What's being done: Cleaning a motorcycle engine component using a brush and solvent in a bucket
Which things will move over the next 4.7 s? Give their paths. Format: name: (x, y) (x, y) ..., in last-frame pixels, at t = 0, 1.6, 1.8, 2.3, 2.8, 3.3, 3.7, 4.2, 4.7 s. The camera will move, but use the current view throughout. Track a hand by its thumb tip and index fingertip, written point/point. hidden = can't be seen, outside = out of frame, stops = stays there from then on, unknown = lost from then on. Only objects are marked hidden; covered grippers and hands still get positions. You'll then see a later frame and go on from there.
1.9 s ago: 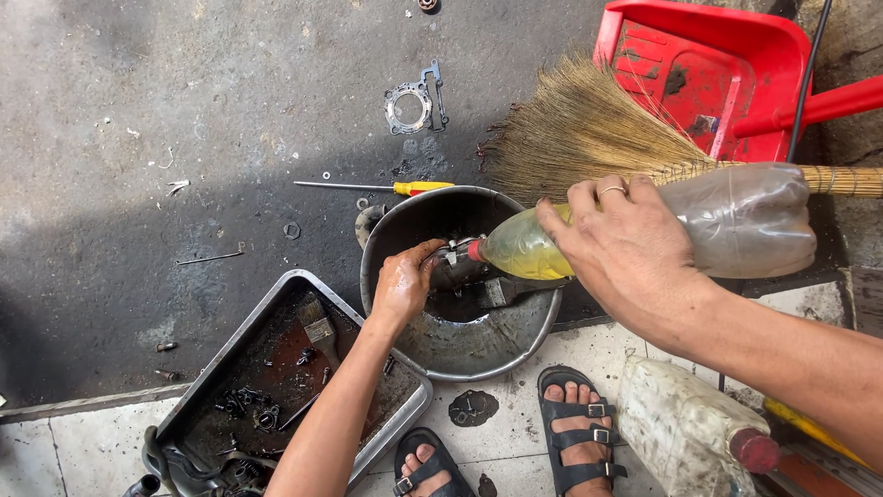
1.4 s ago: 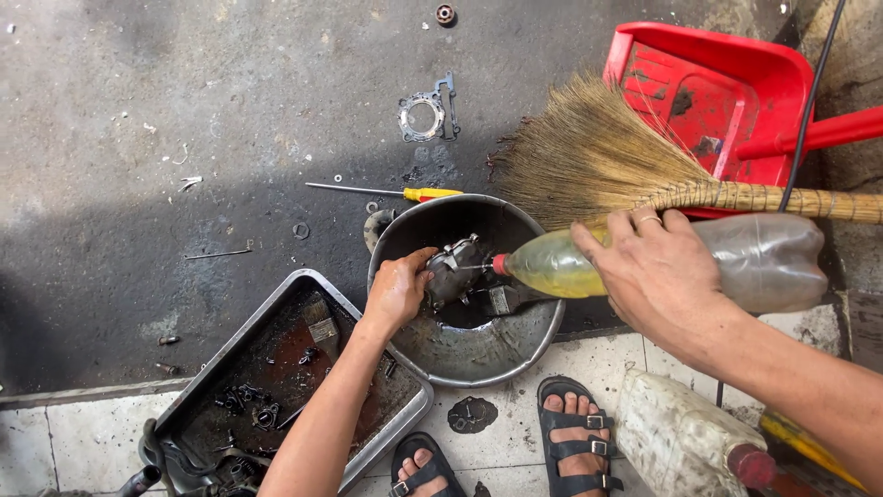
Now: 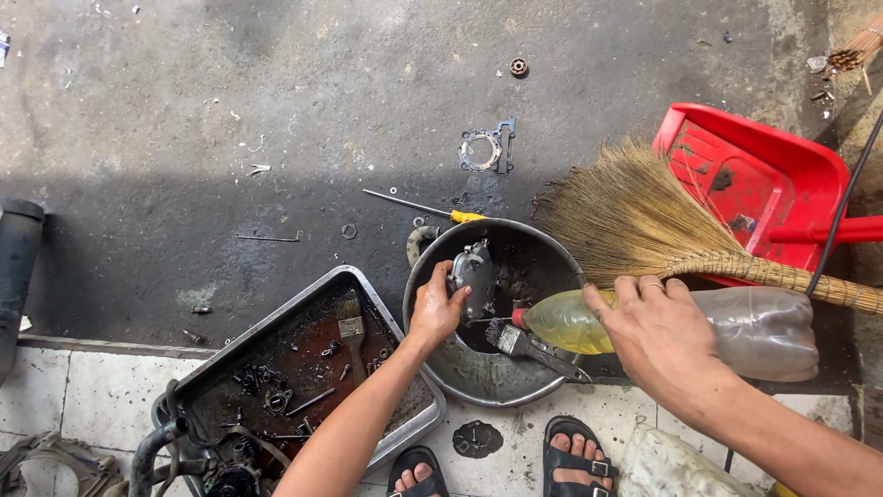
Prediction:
clear plastic solvent bottle with red cap: (676, 329) (730, 353) stops
metal engine valve cover: (473, 280) (525, 302) (521, 305) (529, 292) (531, 279) (532, 279) (530, 281) (523, 287) (520, 293)
left hand: (463, 293)/(454, 265) (513, 318)/(513, 314) (506, 343)/(515, 331) (508, 334)/(510, 327) (504, 319)/(505, 320) (469, 292)/(472, 293) (497, 301)/(498, 305) (497, 329)/(501, 311) (472, 303)/(472, 302)

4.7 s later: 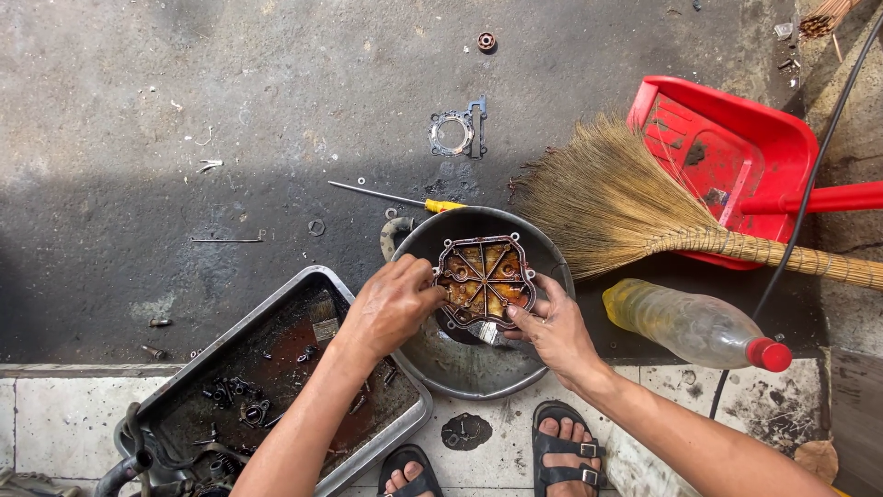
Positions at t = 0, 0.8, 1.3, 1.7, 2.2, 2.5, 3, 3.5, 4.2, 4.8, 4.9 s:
metal engine valve cover: (484, 280) (483, 285) (489, 282) (485, 285) (480, 293) (478, 296) (481, 293) (489, 284) (485, 310) stops
thin rubber gasket loop: hidden hidden hidden hidden hidden hidden hidden hidden (421, 245) (340, 231) (333, 230)
left hand: (436, 295)/(436, 293) (419, 275)/(422, 277) (370, 272)/(371, 246) (413, 297)/(427, 267) (446, 319)/(443, 327) (482, 341)/(475, 329) (480, 333)/(479, 329) (498, 322)/(499, 327) (389, 237)/(392, 240) (290, 222)/(298, 210) (289, 225)/(294, 213)
right hand: (511, 309)/(529, 276) (513, 308)/(526, 276) (519, 306)/(530, 274) (519, 310)/(528, 275) (520, 306)/(521, 277) (520, 306)/(518, 282) (514, 310)/(516, 284) (506, 324)/(518, 286) (512, 342)/(518, 294) stops

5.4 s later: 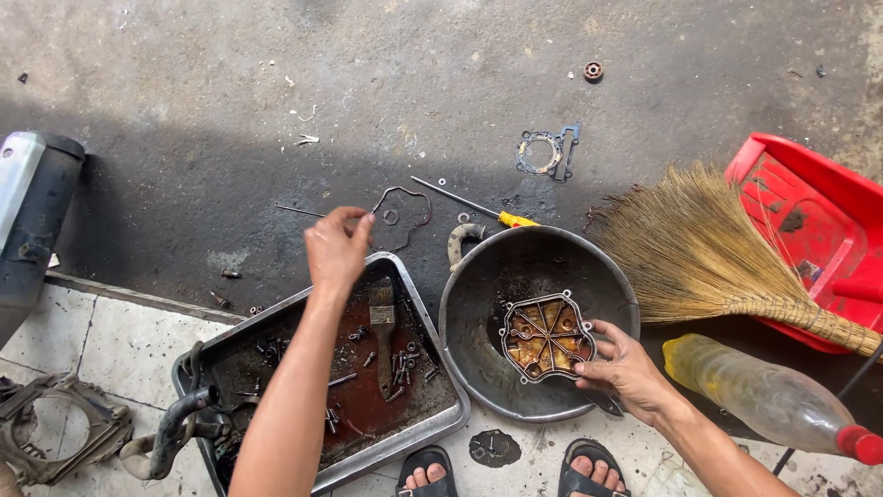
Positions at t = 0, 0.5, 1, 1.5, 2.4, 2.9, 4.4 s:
metal engine valve cover: (548, 337) (539, 329) (515, 315) (502, 304) (518, 320) (521, 317) (528, 288)
dark-handled paintbrush with shiny metal band: (604, 402) (604, 402) (562, 364) (544, 360) (594, 312) (601, 308) (590, 338)
left hand: (373, 224)/(366, 217) (501, 333)/(504, 295) (495, 333)/(494, 297) (489, 322)/(484, 281) (500, 329)/(510, 278) (502, 321)/(513, 277) (496, 296)/(499, 267)
right hand: (580, 367)/(581, 325) (583, 347)/(575, 317) (592, 383)/(569, 385) (560, 388)/(545, 385) (569, 328)/(560, 321) (576, 325)/(568, 319) (564, 350)/(565, 342)

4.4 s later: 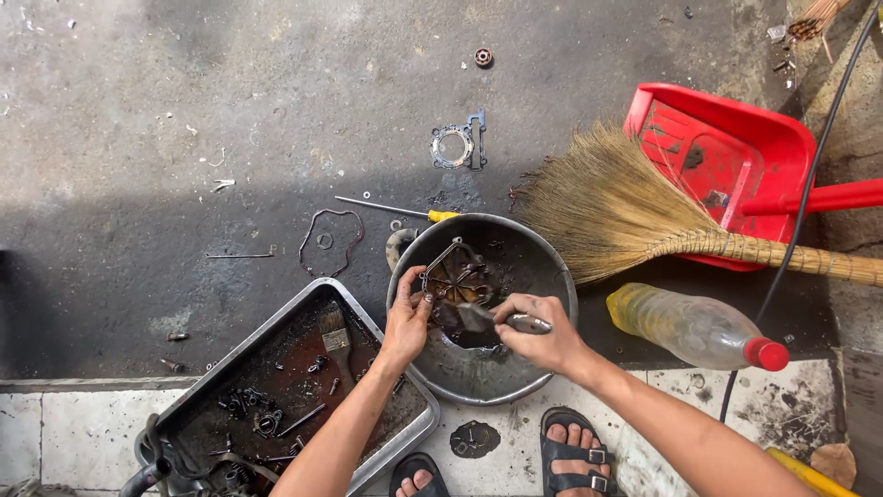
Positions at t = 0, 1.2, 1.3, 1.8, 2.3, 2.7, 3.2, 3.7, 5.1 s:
metal engine valve cover: (457, 283) (439, 278) (441, 274) (462, 297) (464, 292) (457, 289) (442, 306) (460, 317) (448, 316)
dark-handled paintbrush with shiny metal band: (505, 320) (528, 324) (517, 348) (513, 348) (546, 325) (509, 346) (522, 356) (494, 339) (532, 318)
left hand: (428, 299)/(425, 270) (414, 295)/(405, 260) (415, 297)/(405, 257) (434, 320)/(428, 277) (446, 308)/(435, 274) (426, 319)/(430, 272) (417, 326)/(417, 287) (438, 336)/(436, 299) (430, 336)/(433, 297)
right hand: (495, 336)/(495, 328) (522, 339)/(515, 334) (520, 356)/(509, 354) (511, 353)/(507, 347) (520, 324)/(526, 323) (514, 351)/(508, 344) (525, 367)/(517, 361) (493, 344)/(494, 339) (525, 327)/(522, 322)

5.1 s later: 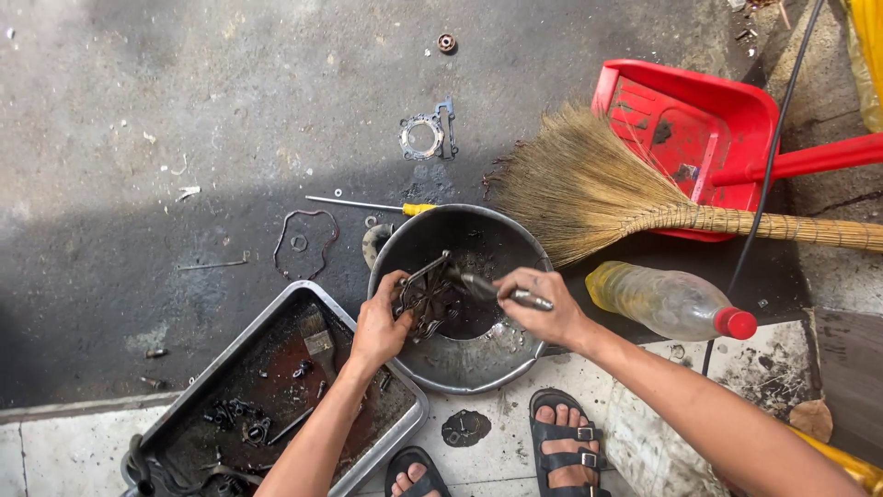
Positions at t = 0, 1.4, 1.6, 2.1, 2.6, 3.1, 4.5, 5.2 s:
dark-handled paintbrush with shiny metal band: (505, 293) (493, 308) (485, 328) (467, 339) (464, 337) (503, 315) (476, 322) (515, 294)
left hand: (410, 317)/(411, 278) (398, 312)/(392, 273) (403, 312)/(396, 273) (414, 318)/(410, 281) (414, 317)/(409, 283) (397, 317)/(423, 304) (419, 319)/(407, 290) (417, 320)/(400, 289)
right hand: (501, 301)/(498, 297) (497, 326)/(490, 321) (491, 331)/(483, 329) (479, 344)/(470, 342) (476, 340)/(467, 337) (506, 332)/(500, 327) (474, 330)/(472, 327) (506, 311)/(504, 305)

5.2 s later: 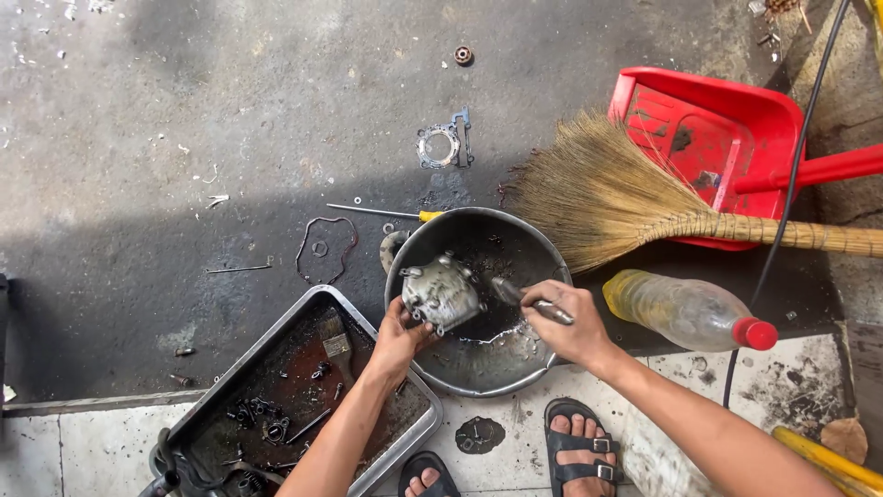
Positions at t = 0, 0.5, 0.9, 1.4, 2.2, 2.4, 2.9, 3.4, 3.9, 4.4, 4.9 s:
metal engine valve cover: (440, 293) (447, 298) (446, 308) (455, 294) (443, 288) (441, 286) (411, 274) (429, 262) (432, 259) (449, 281) (433, 291)
dark-handled paintbrush with shiny metal band: (531, 301) (515, 314) (477, 308) (495, 304) (508, 281) (521, 275) (499, 333) (468, 308) (487, 300) (495, 286) (502, 308)
left hand: (434, 326)/(417, 295) (445, 329)/(429, 297) (443, 329)/(441, 314) (437, 324)/(436, 281) (434, 310)/(429, 267) (430, 307)/(418, 265) (391, 296)/(383, 265) (402, 272)/(393, 256) (409, 272)/(410, 255) (394, 273)/(427, 265) (402, 275)/(417, 275)
right hand: (522, 318)/(520, 312) (515, 334)/(510, 328) (492, 329)/(482, 327) (502, 312)/(501, 308) (512, 297)/(514, 293) (524, 286)/(526, 283) (503, 346)/(500, 345) (465, 323)/(465, 313) (484, 309)/(487, 301) (480, 305)/(478, 297) (501, 328)/(494, 321)

